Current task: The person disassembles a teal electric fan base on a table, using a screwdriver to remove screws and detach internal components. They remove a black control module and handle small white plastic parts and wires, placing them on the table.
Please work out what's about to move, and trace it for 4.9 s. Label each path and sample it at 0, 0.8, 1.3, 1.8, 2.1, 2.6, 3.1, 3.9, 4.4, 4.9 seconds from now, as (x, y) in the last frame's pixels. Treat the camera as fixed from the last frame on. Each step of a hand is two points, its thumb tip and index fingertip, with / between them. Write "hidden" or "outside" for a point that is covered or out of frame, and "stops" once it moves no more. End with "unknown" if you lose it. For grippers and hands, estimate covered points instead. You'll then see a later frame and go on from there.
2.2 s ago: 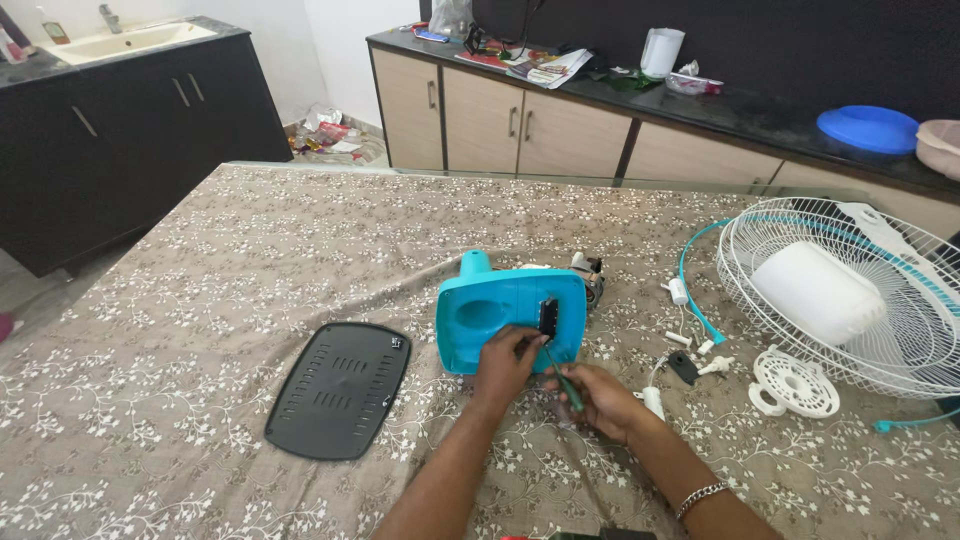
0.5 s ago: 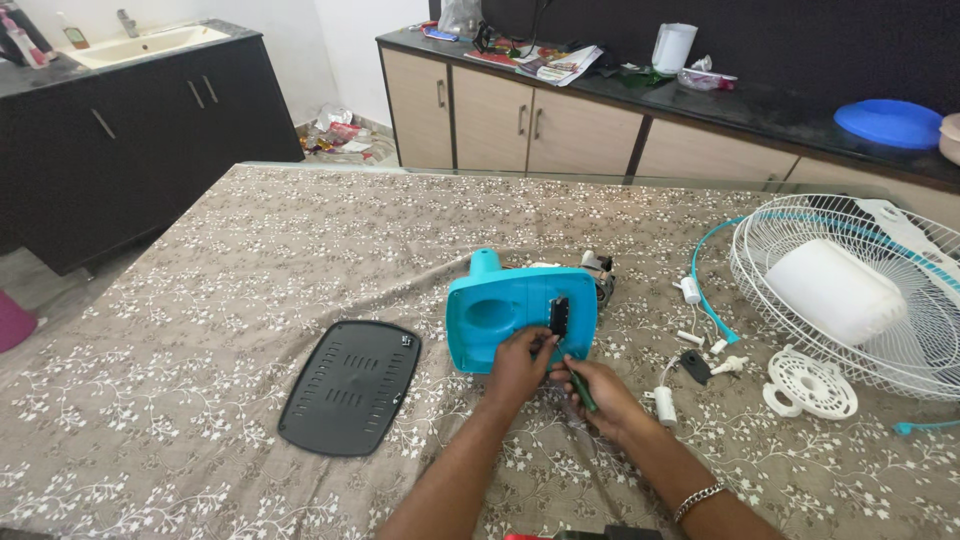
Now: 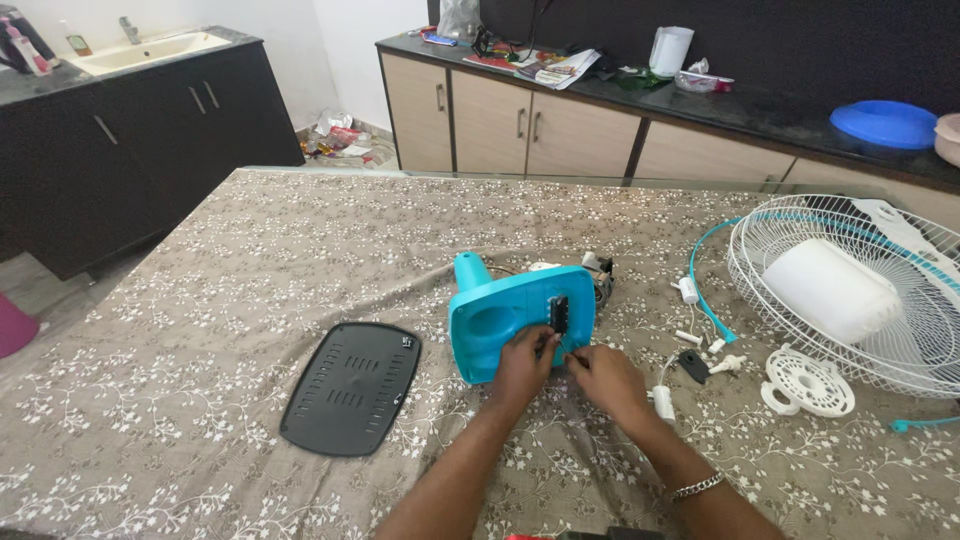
green screwdriver: (574, 357) (578, 370) (571, 353) (570, 353) (566, 354) (572, 377) (578, 372) (576, 359) (582, 370) (587, 369)
right hand: (571, 363)/(575, 366) (576, 352)/(561, 358) (567, 354)/(571, 358) (568, 354)/(570, 348) (563, 355)/(571, 354) (568, 352)/(556, 358) (573, 350)/(559, 357) stops

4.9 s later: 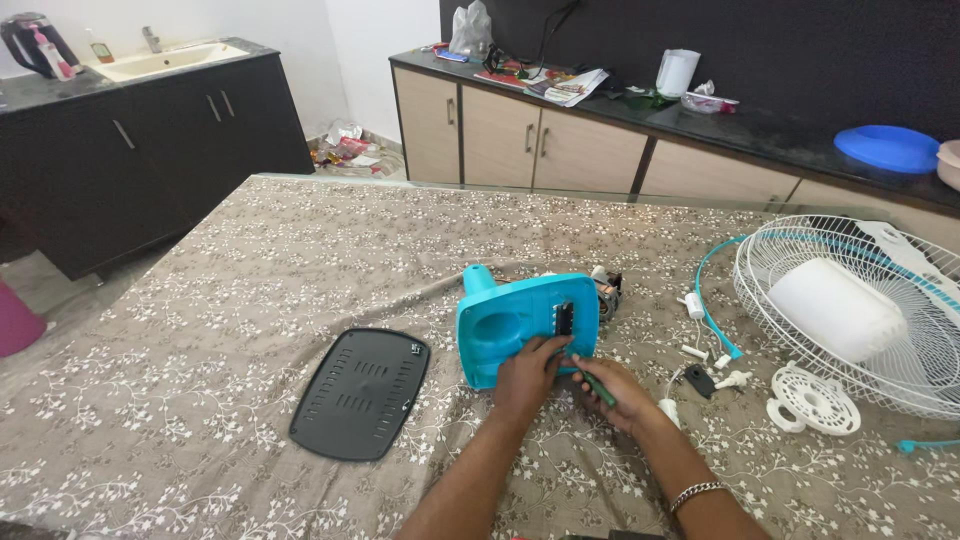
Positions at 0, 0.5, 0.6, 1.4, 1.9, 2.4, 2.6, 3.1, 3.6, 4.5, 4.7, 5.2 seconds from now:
left hand: (563, 358)/(569, 339) (559, 360)/(565, 349) (559, 358)/(563, 349) (564, 356)/(562, 348) (562, 356)/(562, 347) (562, 355)/(559, 345) (563, 355)/(560, 347) (563, 356)/(561, 347) (561, 358)/(553, 346) (573, 387)/(565, 372) (575, 393)/(567, 373) (565, 377)/(554, 364)
right hand: (580, 358)/(565, 364) (576, 356)/(562, 364) (574, 353)/(565, 361) (576, 385)/(581, 385) (580, 378)/(573, 376) (583, 373)/(566, 377) (585, 372)/(569, 375) (583, 371)/(572, 380) (576, 383)/(577, 374) (594, 374)/(578, 383) stops

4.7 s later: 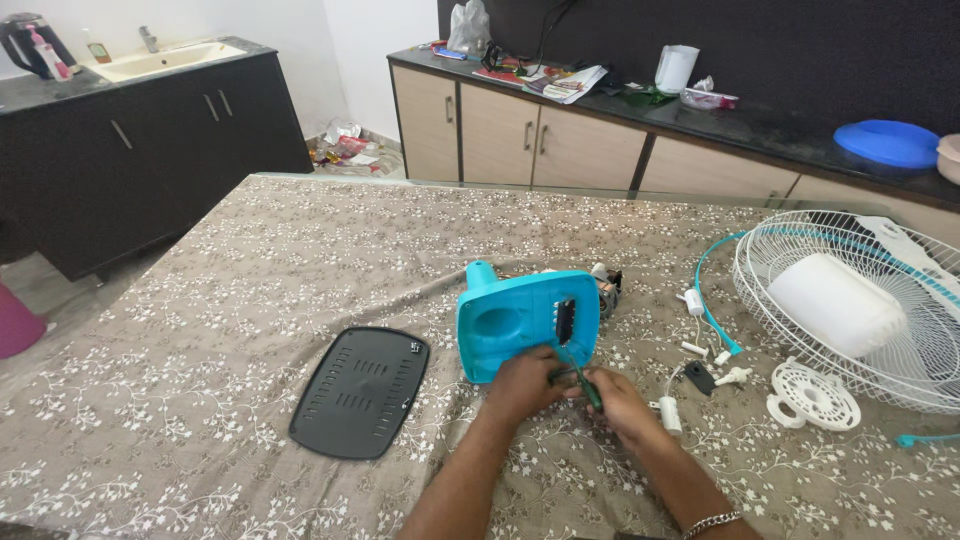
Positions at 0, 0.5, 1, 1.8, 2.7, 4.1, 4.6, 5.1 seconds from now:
left hand: (577, 388)/(569, 369) (567, 373)/(556, 360) (562, 358)/(565, 351) (563, 356)/(567, 345) (561, 352)/(560, 340) (563, 358)/(561, 349) (563, 356)/(556, 347) (570, 368)/(571, 355)
right hand: (592, 371)/(572, 378) (592, 374)/(573, 381) (582, 371)/(576, 372) (581, 395)/(580, 384) (584, 382)/(592, 372) (570, 381)/(565, 381) (573, 377)/(569, 387) (574, 373)/(576, 377)

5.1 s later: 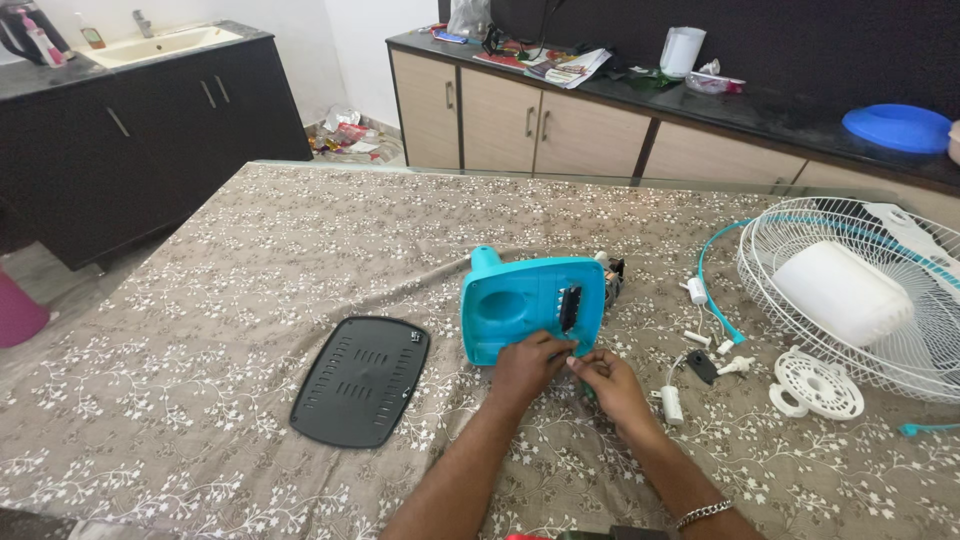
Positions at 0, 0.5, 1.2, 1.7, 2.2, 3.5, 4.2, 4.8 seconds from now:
green screwdriver: (582, 370) (582, 382) (583, 384) (565, 379) (555, 367) (574, 335) (574, 345) (575, 349)
left hand: (571, 357)/(573, 344) (572, 355)/(572, 344) (569, 360)/(576, 344) (565, 359)/(573, 343) (558, 351)/(561, 347) (451, 308)/(461, 316) (454, 307)/(465, 315) (459, 306)/(469, 311)
right hand: (576, 362)/(578, 366) (579, 361)/(587, 362) (574, 363)/(578, 361) (574, 363)/(573, 361) (569, 364)/(563, 369) (565, 333)/(575, 334) (569, 344)/(577, 341) (571, 353)/(581, 346)

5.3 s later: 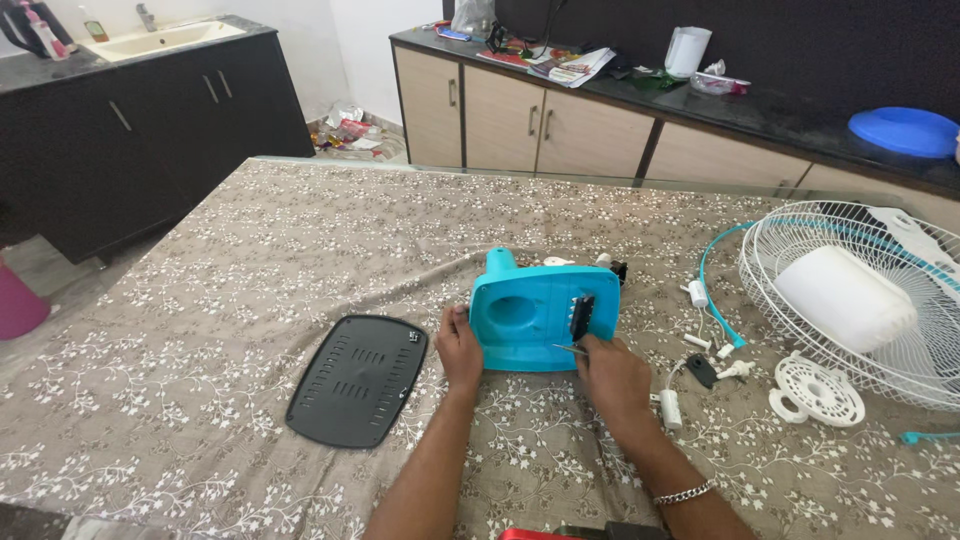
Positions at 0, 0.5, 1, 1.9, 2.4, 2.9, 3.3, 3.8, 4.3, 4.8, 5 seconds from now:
green screwdriver: (576, 351) (580, 352) (578, 351) (593, 343) (584, 351) (578, 356) (576, 351) (578, 352) (619, 333) hidden hidden
small screw: hidden hidden hidden hidden hidden (542, 366) (405, 373) (392, 379) (403, 393) stops
left hand: (460, 306)/(471, 313) (459, 304)/(470, 312) (459, 304)/(470, 312) (503, 323)/(487, 321) (560, 363)/(565, 348) (537, 369)/(536, 358) (404, 381)/(398, 371) (395, 374)/(392, 375) (536, 361)/(526, 329) (572, 350)/(568, 304) (568, 353)/(570, 309)
right hand: (576, 355)/(585, 348) (573, 354)/(582, 345) (569, 354)/(581, 344) (572, 351)/(576, 350) (565, 355)/(564, 352) (555, 360)/(559, 361) (557, 358)/(560, 359) (558, 358)/(558, 358) (606, 324)/(599, 322) (578, 329)/(601, 310) (571, 326)/(594, 309)

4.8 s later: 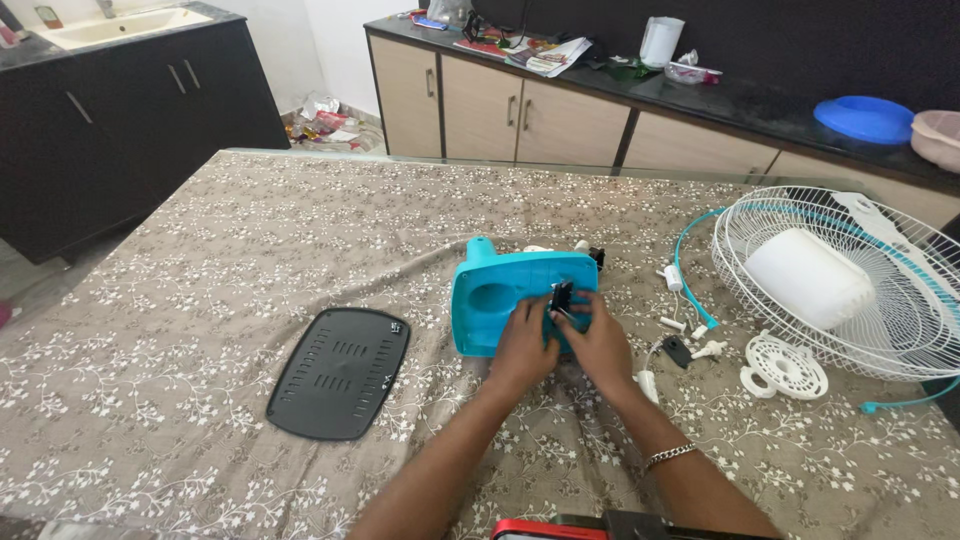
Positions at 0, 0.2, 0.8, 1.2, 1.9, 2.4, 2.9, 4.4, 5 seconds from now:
black switch module with white buttons: (561, 297) (558, 296) (557, 296) (586, 302) (603, 331) (588, 345) (625, 356) hidden (694, 395)
white capacitor with wires: (648, 384) (648, 384) (648, 384) (648, 384) (648, 384) (648, 384) (648, 384) (647, 396) (571, 366)
left hand: (551, 338)/(546, 293) (548, 342)/(549, 298) (550, 341)/(540, 299) (547, 338)/(542, 311) (581, 353)/(577, 316) (578, 360)/(579, 319) (609, 381)/(613, 341) (439, 289)/(451, 293) (470, 280)/(454, 288)
right hand: (557, 317)/(579, 298) (549, 315)/(572, 297) (545, 311)/(567, 296) (581, 305)/(580, 299) (600, 344)/(610, 325) (588, 374)/(594, 327) (641, 371)/(641, 332) (634, 378)/(653, 368) (565, 354)/(576, 352)

